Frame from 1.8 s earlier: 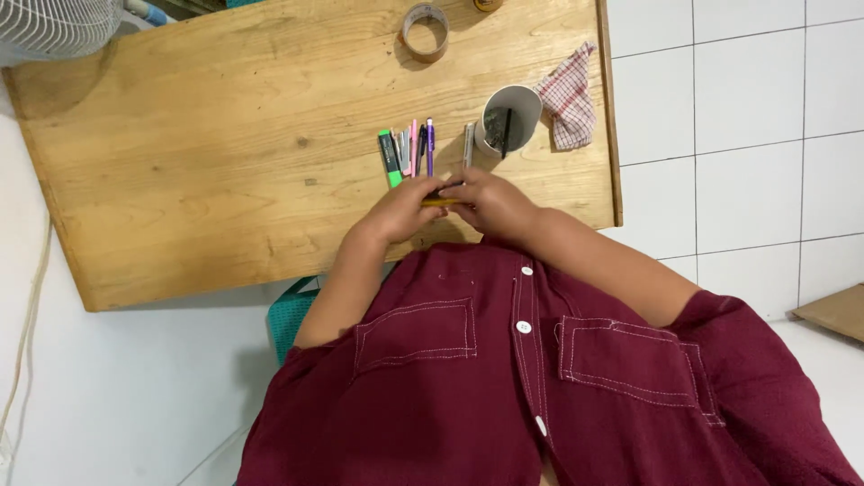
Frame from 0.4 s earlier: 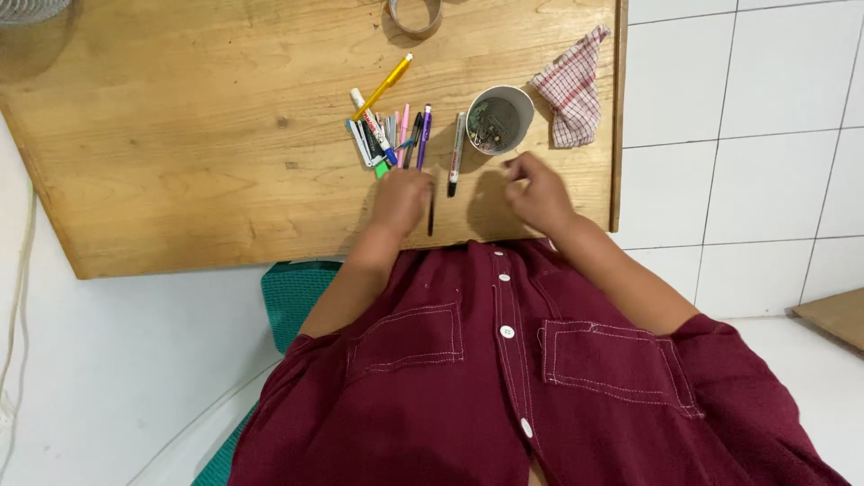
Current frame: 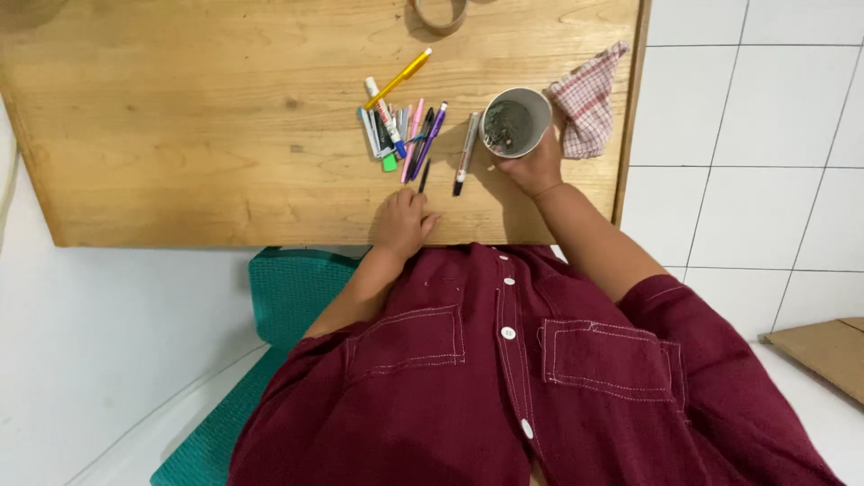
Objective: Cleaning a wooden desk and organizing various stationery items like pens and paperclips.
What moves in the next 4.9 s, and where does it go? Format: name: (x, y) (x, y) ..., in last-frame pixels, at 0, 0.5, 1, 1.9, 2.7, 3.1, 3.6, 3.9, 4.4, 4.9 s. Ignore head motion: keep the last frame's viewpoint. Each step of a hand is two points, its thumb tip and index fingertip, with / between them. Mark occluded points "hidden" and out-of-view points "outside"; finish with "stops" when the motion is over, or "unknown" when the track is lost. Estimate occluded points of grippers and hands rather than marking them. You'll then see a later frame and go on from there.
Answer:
white cylindrical pen holder: (514, 123) (519, 108) (505, 113) (531, 64) (495, 74) stops
white marker with blue cap: (386, 117) (386, 117) (386, 117) (386, 117) (386, 117) (386, 117) (386, 117) (358, 92) (533, 35) (527, 37)
white marker with black cap: (466, 154) (443, 127) (429, 116) (417, 124) (417, 124) (417, 124) (425, 135) (465, 149) (565, 66) (535, 35)
purple pen: (429, 139) (428, 127) (422, 123) (400, 134) stops
pink pen: (412, 139) (406, 129) (394, 115) (358, 139) stops
black pen: (423, 136) (418, 127) (406, 120) (371, 137) stops
black pencil: (424, 180) hidden hidden hidden hidden (353, 203) (335, 196) stops
pile of paperclips and small metal bits: (499, 131) (490, 123) (481, 115) (450, 125) stops
left hand: (437, 217)/(422, 199) (472, 191)/(464, 150) (466, 183)/(454, 141) (456, 182)/(440, 146) (427, 194)/(421, 172) (400, 206)/(387, 195) (374, 145)/(371, 141) (383, 119)/(383, 122) (527, 56)/(530, 28) (512, 23)/(516, 16)
right hand: (488, 155)/(519, 110) (564, 141)/(577, 73) (569, 129)/(556, 65) (530, 128)/(561, 48) (544, 159)/(544, 117) (470, 199)/(459, 187) (425, 181)/(422, 180) (481, 156)/(490, 136) (581, 74)/(593, 50) (545, 38)/(541, 27)

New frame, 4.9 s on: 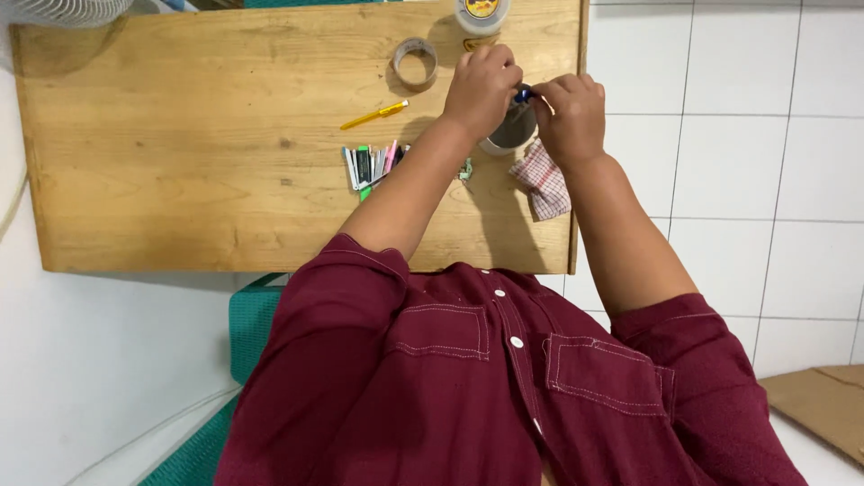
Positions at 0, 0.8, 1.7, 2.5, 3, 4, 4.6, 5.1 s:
white marker with blue cap: (521, 99) (498, 132) (502, 128) (499, 140) (490, 145) (553, 128) stops
white marker with black cap: (529, 94) hidden (488, 134) (516, 129) (508, 144) (544, 120) (545, 122) (540, 104)
left hand: (511, 85)/(514, 80) (403, 228)/(404, 217) (480, 116)/(478, 99) (501, 156)/(495, 137) (483, 178)/(487, 162) (399, 193)/(401, 180) (378, 206)/(378, 192) (375, 199)/(371, 183)
right hand: (538, 97)/(535, 88) (514, 164)/(498, 145) (522, 171)/(530, 164) (520, 140)/(519, 125) (512, 171)/(512, 134) (566, 120)/(567, 109) (566, 110)/(572, 104) (496, 136)/(488, 132)

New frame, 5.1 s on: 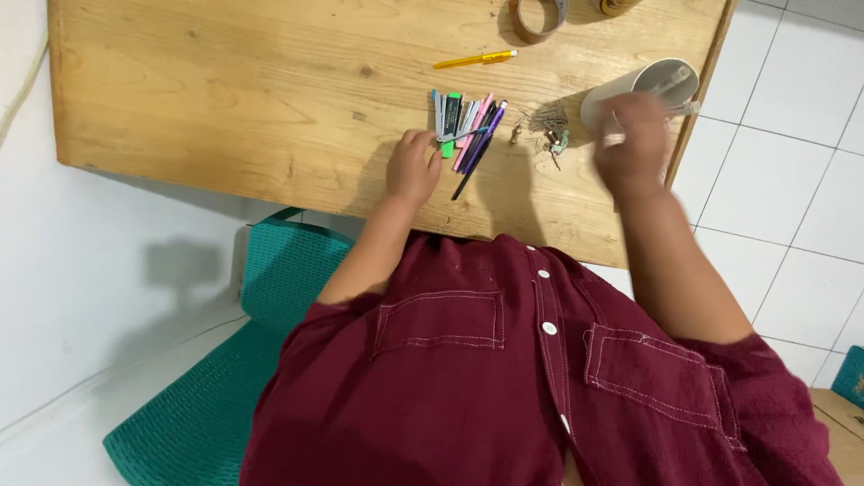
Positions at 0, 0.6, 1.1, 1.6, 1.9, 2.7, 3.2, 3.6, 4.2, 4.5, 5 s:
white marker with blue cap: (649, 117) (649, 117) (649, 117) (649, 117) (649, 117) (649, 117) (649, 117) (649, 117) (666, 100) (679, 87) (713, 54)
white marker with black cap: (671, 82) (671, 82) (671, 82) (671, 82) (671, 82) (671, 82) (671, 82) (671, 82) (647, 97) (661, 95) (698, 92)
purple pen: (485, 135) (480, 150) (516, 166) (542, 201) (590, 202) (687, 180) (687, 133) (638, 131) stops
pink pen: (474, 131) (474, 131) (479, 132) (523, 134) (631, 192) (743, 198) (745, 148) (646, 141) stops
blue stapler: (439, 116) (397, 95) (431, 125) stops
left hand: (437, 155)/(436, 136) (429, 143)/(424, 127) (462, 168)/(454, 165) (473, 166)/(473, 159) (525, 182)/(532, 178) (595, 188)/(605, 167) (552, 200)/(553, 176) (542, 199)/(544, 170) (542, 198)/(549, 173) (574, 164)/(584, 134) (642, 39)/outside
right hand: (606, 114)/(603, 108) (511, 136)/(506, 133) (543, 180)/(542, 170) (572, 209)/(567, 197) (614, 201)/(610, 189) (737, 175)/(741, 164) (705, 122)/(720, 116) (694, 142)/(695, 110) (669, 105)/(666, 82) (647, 96)/(653, 80) (738, 99)/(761, 113)

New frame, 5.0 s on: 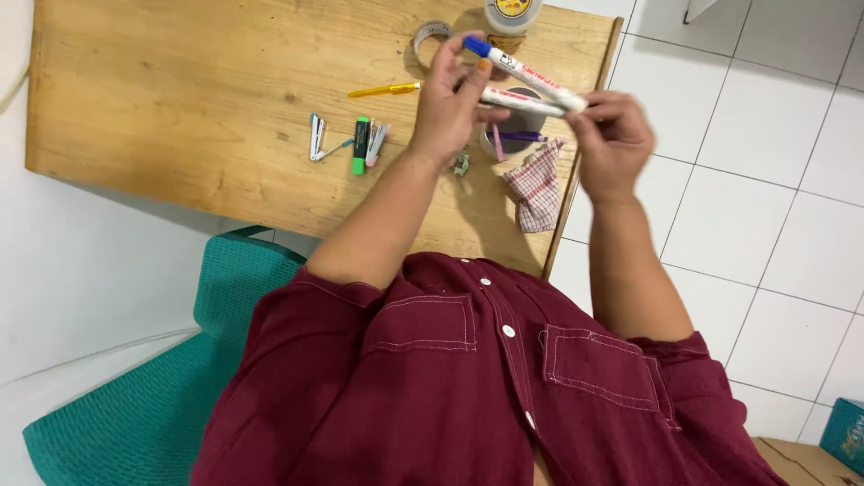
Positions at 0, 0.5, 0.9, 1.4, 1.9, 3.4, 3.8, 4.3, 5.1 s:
white marker with blue cap: (524, 73) (524, 100) (552, 179) stops
white marker with black cap: (516, 101) (556, 139) (584, 166) stops
purple pen: (521, 136) (522, 132) (529, 138) (538, 127) (539, 129) hidden (575, 150) stops
pink pen: (497, 142) (497, 142) (497, 142) (517, 130) (536, 119) hidden (582, 170) stops
black pen: (411, 171) (411, 171) (411, 171) (411, 171) (411, 171) (411, 171) (434, 190) (445, 183) (473, 177)
black pencil: (398, 195) (398, 195) (398, 195) (398, 195) (398, 195) (398, 195) (433, 213) (420, 212) (407, 180)
left hand: (486, 67)/(479, 28) (515, 104)/(530, 84) (494, 156)/(507, 142) (535, 144)/(530, 130) (521, 137)/(518, 130) (387, 222)/(388, 211) (425, 234)/(416, 227) (398, 231)/(392, 226) (360, 191)/(356, 183)
right hand: (571, 112)/(586, 121) (542, 149)/(548, 132) (545, 138)/(544, 128) (549, 141)/(553, 121) (545, 134)/(556, 115) (593, 151)/(591, 126) (459, 191)/(451, 186) (476, 181)/(466, 173) (482, 184)/(484, 164)

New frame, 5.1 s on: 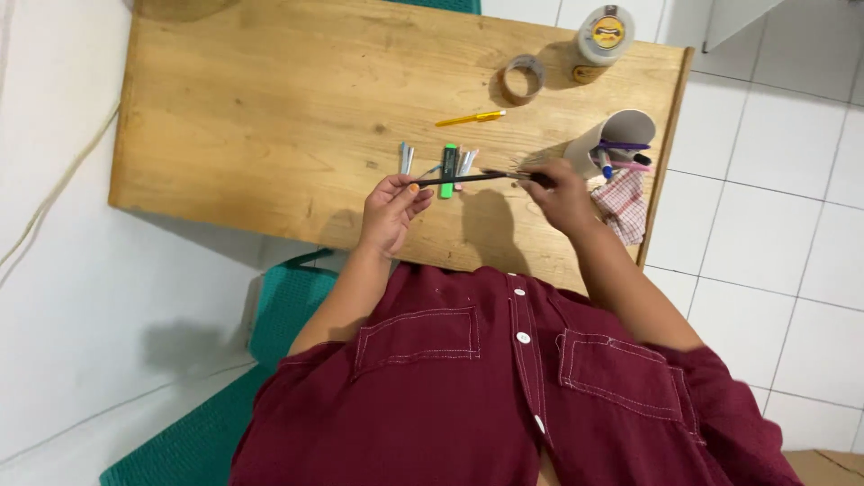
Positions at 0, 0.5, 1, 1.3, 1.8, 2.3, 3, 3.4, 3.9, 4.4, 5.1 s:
yellow pen: (471, 119) (471, 119) (471, 119) (471, 119) (471, 119) (471, 119) (471, 119) (471, 119) (462, 135) (524, 157) (585, 158)
black pen: (518, 175) (657, 198) (698, 185) (722, 151) hidden hidden (605, 129) stops
black pencil: (456, 180) (535, 177) (549, 178) (554, 181) (569, 176) (564, 172) (598, 153) (607, 141) stops
blue stapler: (406, 159) (406, 159) (406, 159) (406, 159) (406, 159) (406, 159) (406, 159) (406, 159) (399, 191) (406, 180) (406, 180)
left hand: (415, 188)/(410, 182) (462, 179)/(458, 172) (473, 179)/(468, 172) (486, 182)/(479, 172) (526, 180)/(520, 168) (528, 174)/(524, 166) (449, 197)/(443, 189) (396, 189)/(383, 177) (408, 212)/(398, 196) (499, 166)/(495, 146) (433, 220)/(432, 211)
right hand: (524, 186)/(527, 167) (672, 177)/(696, 162) (714, 164)/(748, 152) (742, 138)/(763, 131) (600, 170)/(599, 159) (599, 145)/(590, 138) (618, 149)/(614, 144) (520, 170)/(512, 163) (491, 156)/(486, 142) (540, 199)/(546, 178) (639, 153)/(652, 137)

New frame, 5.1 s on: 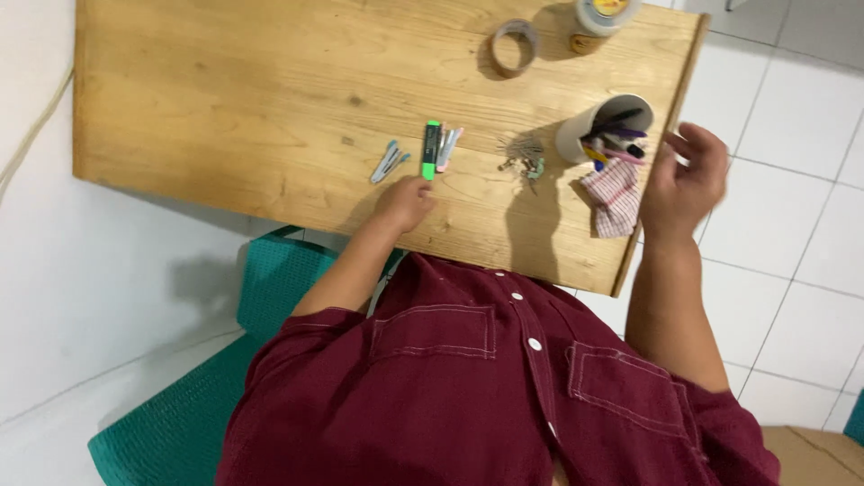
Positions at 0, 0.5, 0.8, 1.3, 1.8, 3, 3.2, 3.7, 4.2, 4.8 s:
white marker with blue cap: (598, 159) (598, 159) (598, 159) (598, 159) (598, 159) (598, 159) (598, 159) (589, 150) (581, 142) (577, 142)
green and black highlighter: (431, 150) (439, 154) (453, 179) (672, 116) (595, 115) stops
blue stapler: (389, 162) (389, 162) (389, 162) (389, 162) (377, 167) (424, 174) (452, 181) (726, 148) (690, 147) hidden
left hand: (428, 199)/(428, 188) (440, 189)/(430, 172) (449, 201)/(439, 195) (574, 139)/(592, 121) (432, 149)/(429, 132) (425, 192)/(421, 179) (448, 206)/(446, 184) (600, 189)/(613, 163) (612, 106)/(603, 111) (449, 117)/(451, 99)
right hand: (660, 144)/(678, 129) (473, 192)/(463, 181) (467, 211)/(457, 183) (656, 126)/(676, 107) (584, 168)/(572, 160) (499, 163)/(496, 145) (460, 194)/(464, 159) (706, 170)/(739, 143) (653, 169)/(690, 137) (565, 170)/(574, 152)

